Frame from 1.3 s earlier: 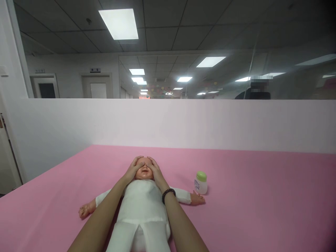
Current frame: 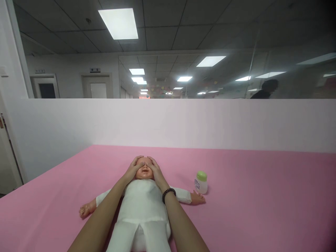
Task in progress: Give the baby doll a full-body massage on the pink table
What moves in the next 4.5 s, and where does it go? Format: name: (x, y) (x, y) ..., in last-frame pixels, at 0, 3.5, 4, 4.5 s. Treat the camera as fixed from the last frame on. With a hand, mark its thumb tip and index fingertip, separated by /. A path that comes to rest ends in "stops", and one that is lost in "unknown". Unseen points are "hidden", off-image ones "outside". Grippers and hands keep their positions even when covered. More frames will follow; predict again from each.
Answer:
left hand: (144, 162)/(143, 157) (145, 175)/(142, 157) stops
right hand: (148, 163)/(148, 156) (145, 175)/(147, 158) unknown

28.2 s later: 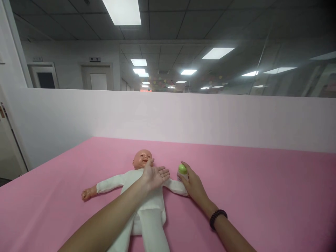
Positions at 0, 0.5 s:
small baby oil bottle with green cap: (183, 176) (174, 195)
right hand: (180, 173)/(181, 163) (171, 196)/(172, 184)

